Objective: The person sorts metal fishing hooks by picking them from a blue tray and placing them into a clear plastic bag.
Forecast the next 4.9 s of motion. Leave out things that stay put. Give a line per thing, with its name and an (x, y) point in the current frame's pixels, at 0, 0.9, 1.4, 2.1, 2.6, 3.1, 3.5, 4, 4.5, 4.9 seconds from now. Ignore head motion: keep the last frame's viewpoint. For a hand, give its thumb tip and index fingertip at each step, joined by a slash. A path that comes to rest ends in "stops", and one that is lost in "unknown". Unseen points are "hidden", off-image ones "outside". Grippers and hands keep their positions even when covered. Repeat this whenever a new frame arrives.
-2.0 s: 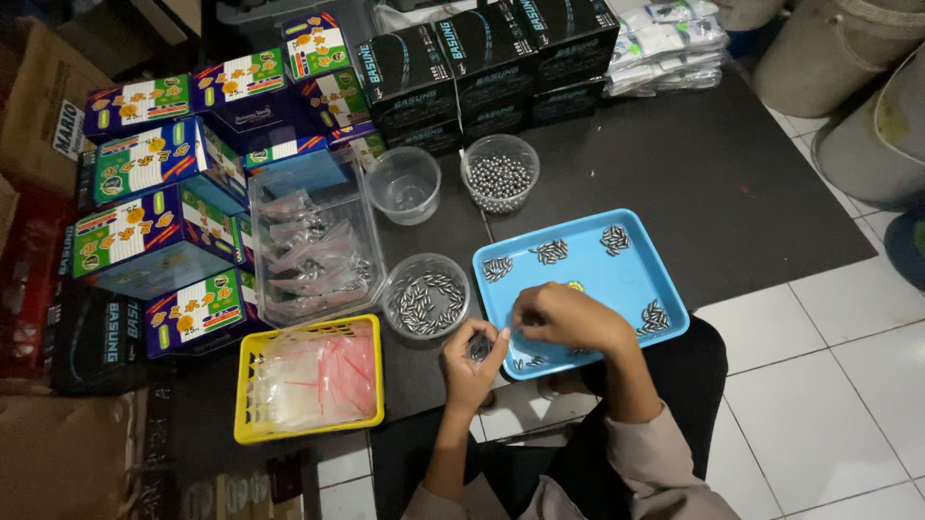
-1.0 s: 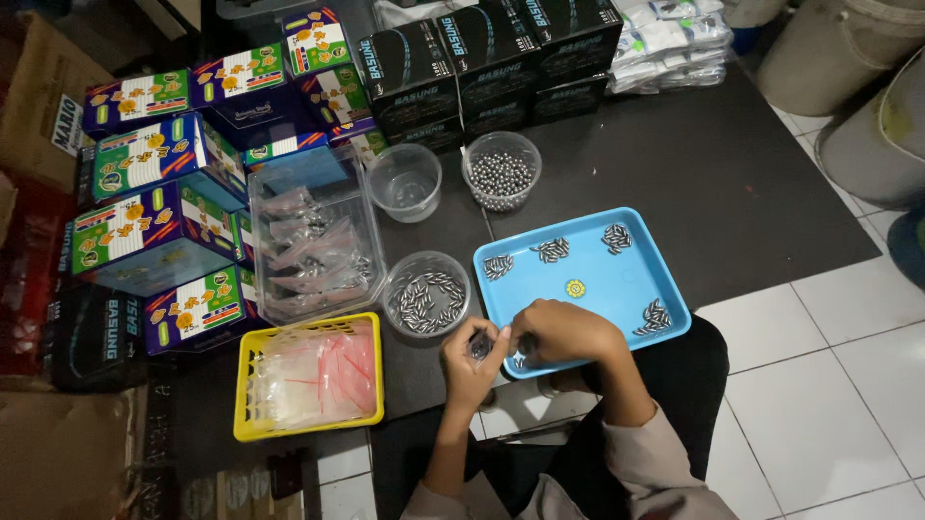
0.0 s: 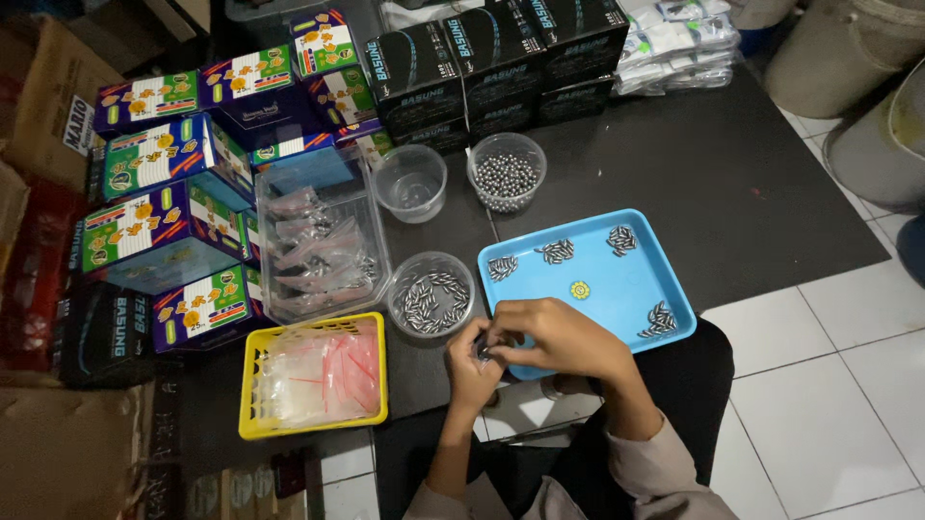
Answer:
right hand: (503, 352)/(483, 333) (526, 349)/(527, 344) (514, 331)/(519, 331) (528, 354)/(532, 348) (528, 321)/(538, 314) (547, 313)/(539, 311) (540, 357)/(541, 353) (528, 359)/(521, 352) (495, 347)/(491, 340) (535, 353)/(545, 353)

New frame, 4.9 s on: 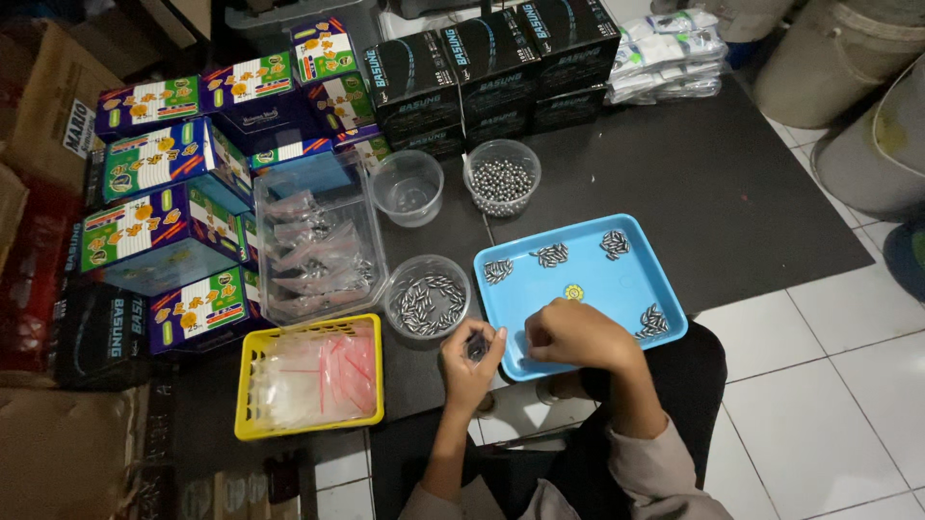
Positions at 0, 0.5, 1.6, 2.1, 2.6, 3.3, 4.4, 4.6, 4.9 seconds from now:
small clear plastic bag: (477, 347) (476, 347) (512, 339) (530, 344) (539, 348) (539, 345) (541, 346) (543, 345) (497, 331)
left hand: (502, 326)/(492, 341) (500, 328)/(489, 341) (556, 371)/(506, 309) (546, 363)/(498, 292) (540, 350)/(504, 301) (545, 342)/(533, 309) (526, 344)/(508, 325) (525, 343)/(522, 343) (467, 328)/(453, 319)
right hand: (530, 353)/(539, 352) (518, 346)/(528, 342) (560, 318)/(555, 311) (551, 350)/(549, 342) (567, 351)/(558, 347) (561, 344)/(564, 349) (572, 342)/(577, 349) (573, 345)/(576, 352) (517, 323)/(517, 328)

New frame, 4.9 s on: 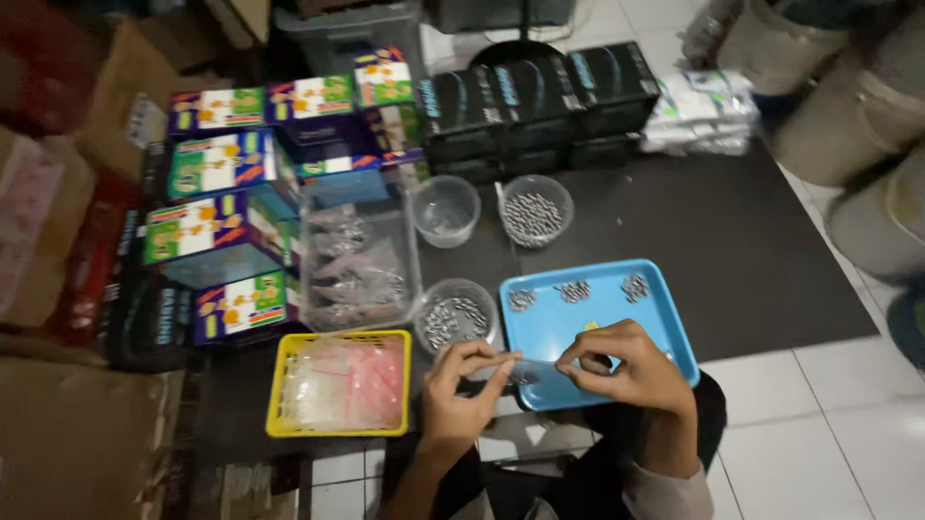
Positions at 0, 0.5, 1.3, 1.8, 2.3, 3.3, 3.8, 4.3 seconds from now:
small clear plastic bag: (532, 368) (382, 217) (379, 277) (365, 290) stops
small clear plastic bag: hidden hidden hidden hidden (321, 365) (547, 435) (583, 416) (587, 403)
left hand: (510, 365)/(497, 356) (362, 249)/(358, 250) (376, 287)/(369, 289) (316, 335)/(320, 327) (314, 402)/(327, 375) (551, 424)/(544, 436) (609, 433)/(606, 388) (597, 407)/(594, 390)
right hand: (559, 368)/(558, 372) (377, 199)/(380, 192) (383, 259)/(386, 257) (409, 315)/(408, 307) (403, 443)/(398, 438) (572, 430)/(556, 414) (598, 418)/(593, 416) (602, 400)/(603, 400)

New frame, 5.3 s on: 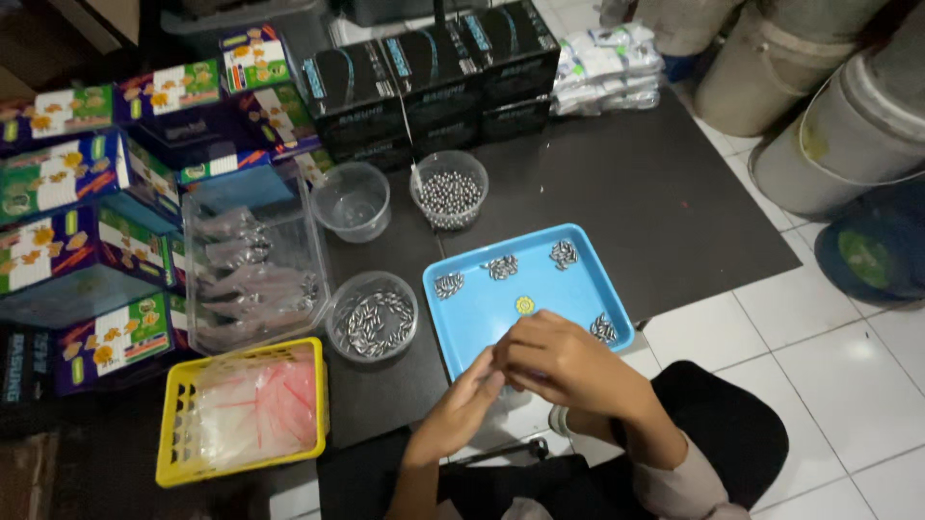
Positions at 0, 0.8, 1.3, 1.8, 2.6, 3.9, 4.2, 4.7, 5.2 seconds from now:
small clear plastic bag: (504, 390) (507, 387) (513, 385) (517, 396) (441, 373) (423, 368) stops
bunch of small metal fishing pieces: (539, 354) (539, 354) (539, 354) (539, 354) (523, 357) (470, 376) stops
left hand: (501, 372)/(514, 339) (499, 359)/(517, 338) (504, 357)/(526, 332) (533, 385)/(542, 344) (470, 360)/(458, 362) (452, 347)/(438, 358) (447, 362)/(440, 357) (454, 366)/(447, 340) (459, 372)/(434, 334)
right hand: (502, 371)/(504, 368) (515, 351)/(514, 345) (512, 356)/(514, 357) (533, 394)/(510, 390) (551, 360)/(528, 350) (473, 364)/(469, 351) (430, 376)/(435, 380) (450, 373)/(449, 374) (476, 350)/(467, 349)

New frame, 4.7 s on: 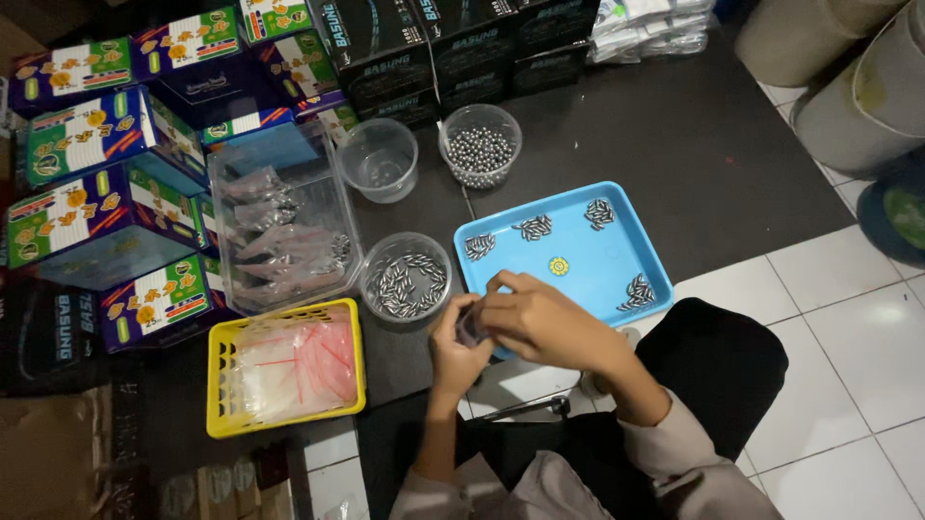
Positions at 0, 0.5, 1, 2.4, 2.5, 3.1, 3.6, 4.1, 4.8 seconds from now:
right hand: (491, 335)/(490, 336) (515, 313)/(507, 312) (511, 301)/(511, 298) (512, 336)/(501, 322) (507, 335)/(501, 325) (491, 326)/(493, 325) (520, 331)/(516, 322) (521, 316)/(516, 308) (534, 331)/(543, 330)

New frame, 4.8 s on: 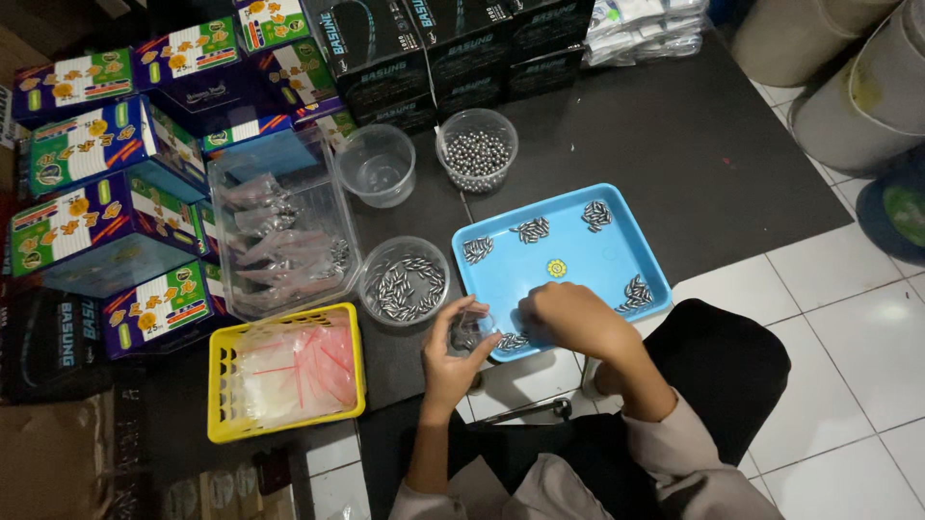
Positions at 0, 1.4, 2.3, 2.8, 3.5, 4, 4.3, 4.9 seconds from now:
right hand: (532, 330)/(541, 328) (519, 337)/(529, 331) (527, 313)/(527, 309) (510, 326)/(523, 319) (552, 332)/(566, 327) (531, 325)/(537, 318) (547, 312)/(546, 302) (524, 298)/(522, 294)

